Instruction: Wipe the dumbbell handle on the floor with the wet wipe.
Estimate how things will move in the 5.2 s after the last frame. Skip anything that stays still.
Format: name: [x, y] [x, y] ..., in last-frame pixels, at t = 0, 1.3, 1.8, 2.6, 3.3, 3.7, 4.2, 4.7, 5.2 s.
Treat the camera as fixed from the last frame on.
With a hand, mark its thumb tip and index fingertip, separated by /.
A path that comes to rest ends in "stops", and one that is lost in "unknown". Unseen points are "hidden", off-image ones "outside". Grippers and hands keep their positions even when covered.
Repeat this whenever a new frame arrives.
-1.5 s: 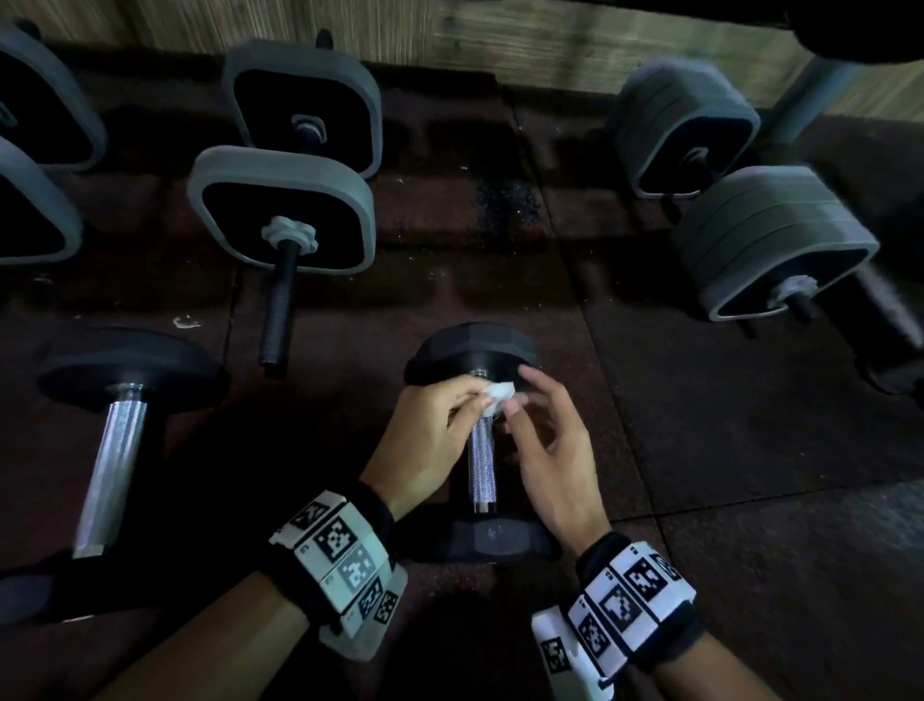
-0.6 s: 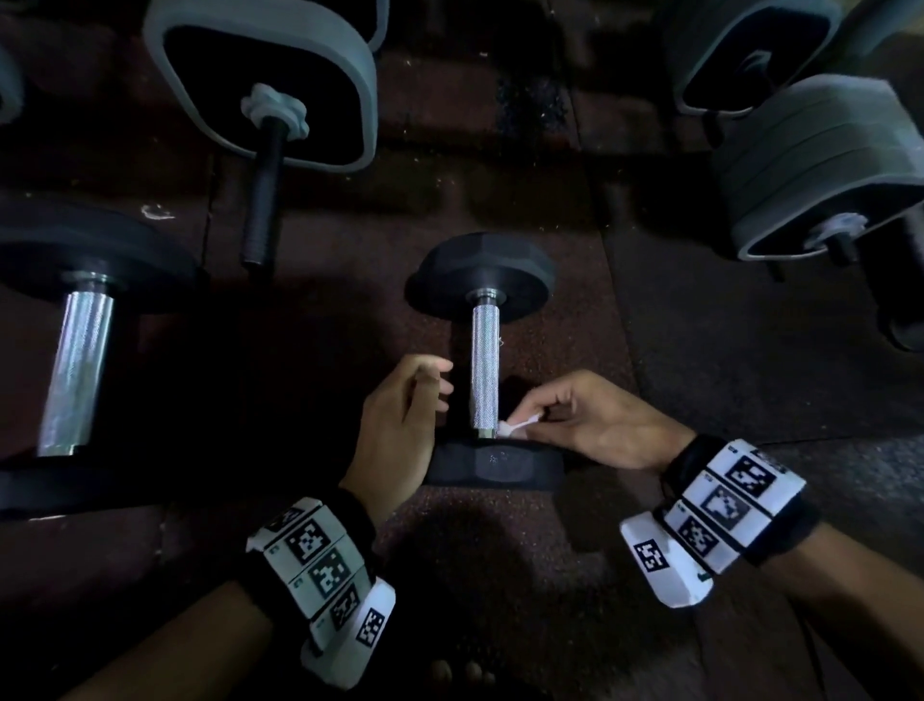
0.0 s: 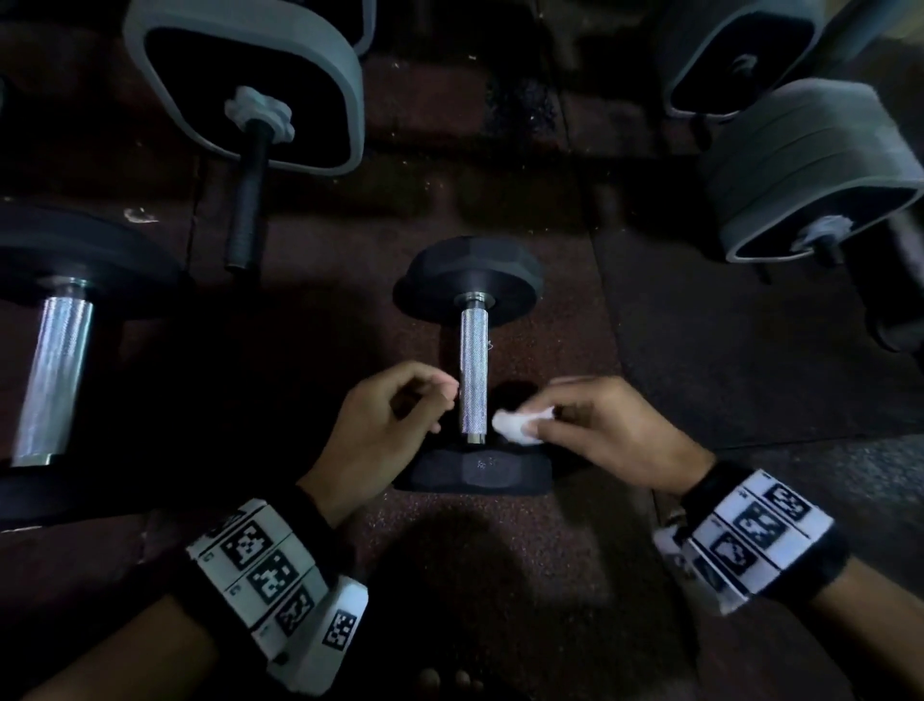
white wet wipe: [518, 425] [497, 373] [498, 355] [499, 397] [488, 378] [474, 319] [467, 320] [465, 340] [476, 403]
left hand: [447, 387]/[453, 385] [477, 376]/[473, 382] [436, 380]/[456, 375] [433, 380]/[457, 377] [429, 382]/[452, 375] [422, 381]/[444, 370] [419, 381]/[439, 369] [419, 381]/[437, 371] [474, 403]/[480, 376]
right hand: [528, 428]/[514, 421] [500, 382]/[493, 381] [495, 347]/[482, 355] [496, 398]/[481, 393] [493, 382]/[479, 359] [479, 325]/[464, 309] [470, 330]/[455, 322] [467, 354]/[451, 348] [467, 412]/[461, 399]

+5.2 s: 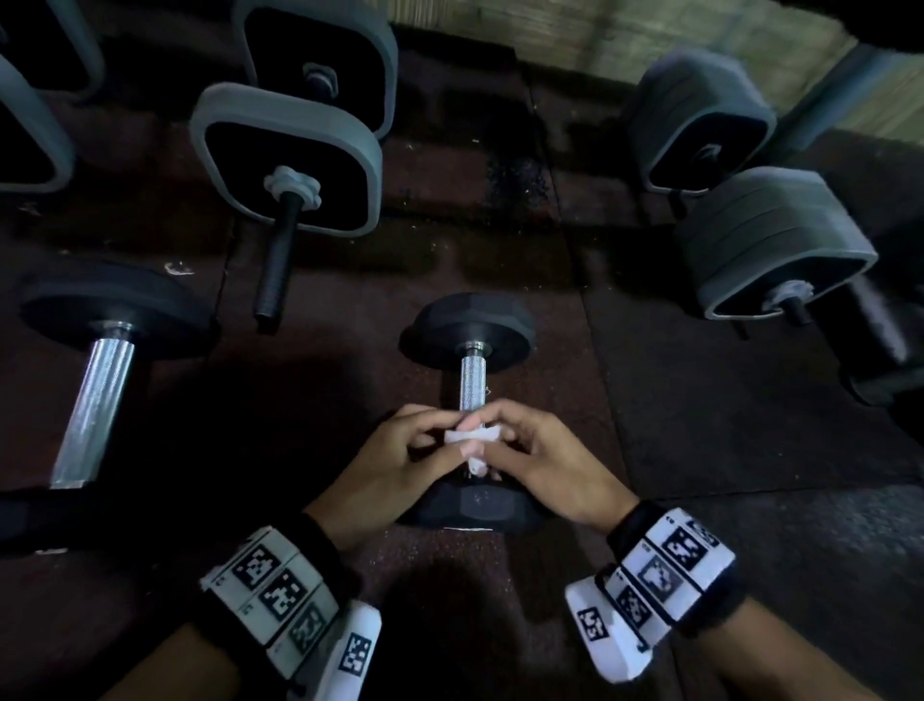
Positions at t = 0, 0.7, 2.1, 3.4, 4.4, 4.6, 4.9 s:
white wet wipe: [474, 442] [459, 424] [482, 385] [448, 451] [453, 450] [449, 459] [426, 438]
left hand: [472, 441]/[478, 417] [466, 421]/[459, 433] [446, 399]/[466, 405] [442, 448]/[452, 463] [448, 444]/[458, 462] [446, 462]/[452, 483] [426, 440]/[427, 433]
right hand: [465, 450]/[460, 438] [514, 406]/[497, 414] [512, 415]/[494, 421] [513, 415]/[495, 422] [513, 416]/[496, 421] [514, 416]/[495, 421] [466, 403]/[457, 392]

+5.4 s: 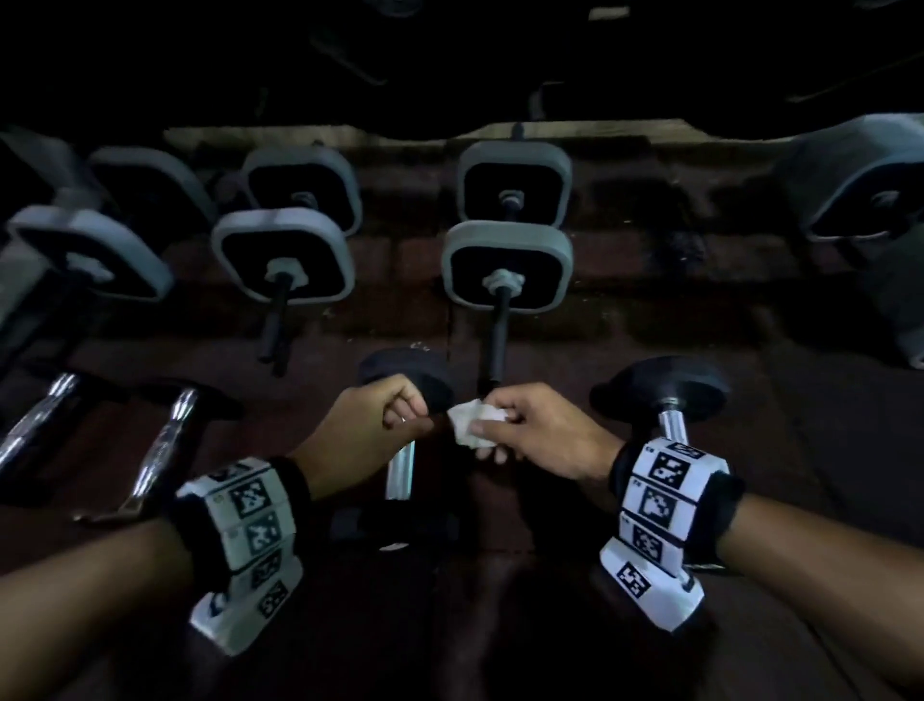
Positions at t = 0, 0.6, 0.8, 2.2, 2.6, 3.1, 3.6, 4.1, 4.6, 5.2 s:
white wet wipe: [474, 423] [390, 482] [396, 496] [403, 497] [428, 488] [392, 480] [385, 487] [374, 484] [401, 432] [420, 409]
left hand: [436, 425]/[425, 417] [358, 455]/[368, 456] [354, 463]/[370, 464] [352, 465]/[370, 463] [350, 465]/[369, 464] [379, 473]/[388, 475] [385, 493]/[382, 506] [371, 478]/[369, 498] [375, 423]/[386, 438] [364, 453]/[375, 450]
right hand: [475, 425]/[487, 439] [391, 481]/[391, 480] [403, 500]/[406, 499] [410, 496]/[399, 498] [419, 502]/[415, 513] [393, 482]/[385, 483] [416, 460]/[402, 471] [403, 473]/[391, 471] [408, 445]/[405, 439] [419, 408]/[408, 420]

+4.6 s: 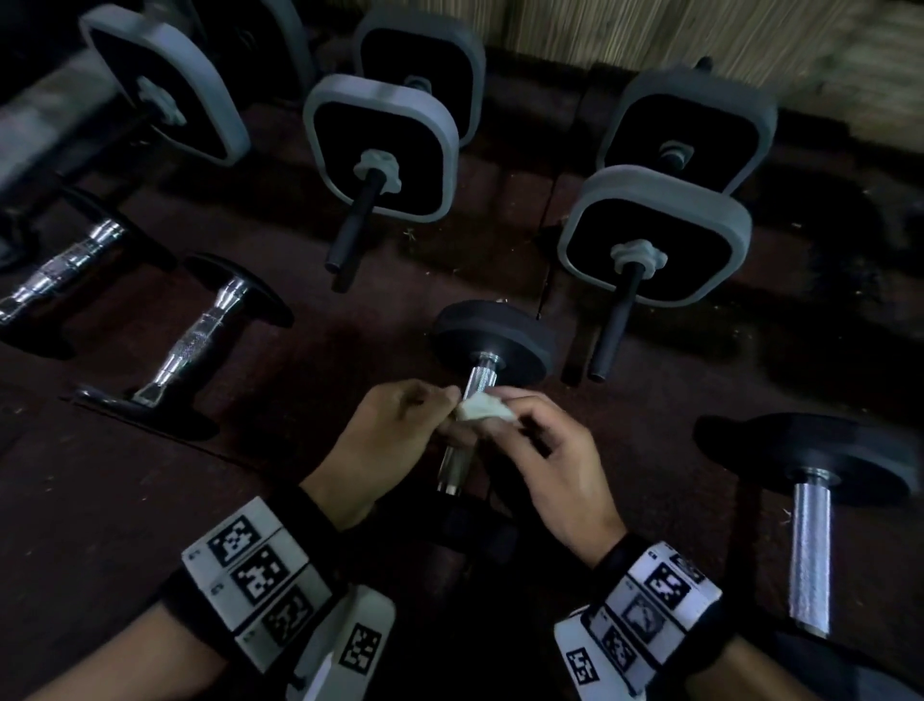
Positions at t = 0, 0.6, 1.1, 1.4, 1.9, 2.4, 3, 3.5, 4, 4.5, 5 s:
white wet wipe: [484, 409] [500, 382] [489, 374] [471, 370] [470, 398] [468, 380] [492, 361] [516, 400] [497, 411] [490, 419] [481, 467]
left hand: [455, 388]/[461, 410] [427, 416]/[441, 416] [426, 416]/[440, 418] [426, 414]/[443, 419] [457, 388]/[467, 387] [470, 369]/[471, 395] [489, 361]/[498, 356] [441, 410]/[448, 404] [417, 425]/[440, 415] stops
right hand: [488, 429]/[486, 420] [499, 379]/[482, 390] [486, 388]/[480, 369] [476, 379]/[466, 369] [488, 402]/[477, 388] [504, 409]/[480, 403] [505, 405]/[500, 383] [519, 391]/[515, 397] [497, 400]/[479, 397] [489, 411]/[472, 418] [479, 457]/[468, 477]

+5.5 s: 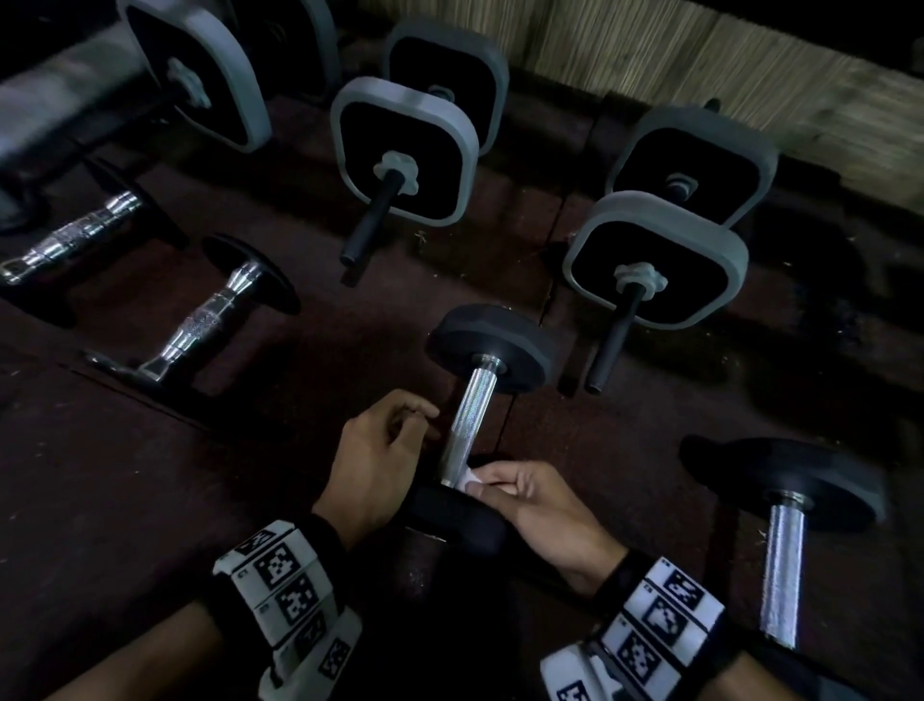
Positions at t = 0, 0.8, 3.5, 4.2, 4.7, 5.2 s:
white wet wipe: [471, 481] [490, 369] [452, 396] [435, 445] [437, 440] [440, 456]
left hand: [419, 416]/[442, 416] [417, 416]/[440, 417] [451, 393]/[458, 406] [438, 428]/[450, 445] [435, 437]/[443, 450] [438, 436]/[444, 449]
right hand: [468, 481]/[452, 489] [489, 390]/[481, 380] [508, 429]/[479, 428] [502, 437]/[478, 430] [497, 449]/[478, 432] [497, 448]/[480, 432]

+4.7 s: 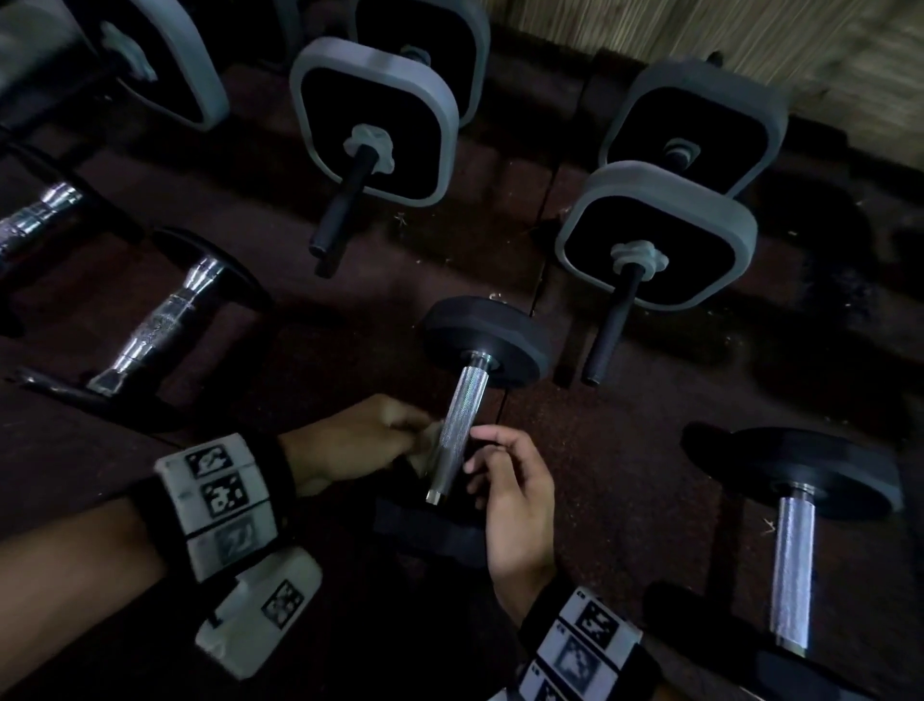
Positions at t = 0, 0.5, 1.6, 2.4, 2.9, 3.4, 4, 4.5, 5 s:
white wet wipe: [424, 447] [429, 464] hidden hidden hidden hidden [192, 273] [183, 265] [171, 274]

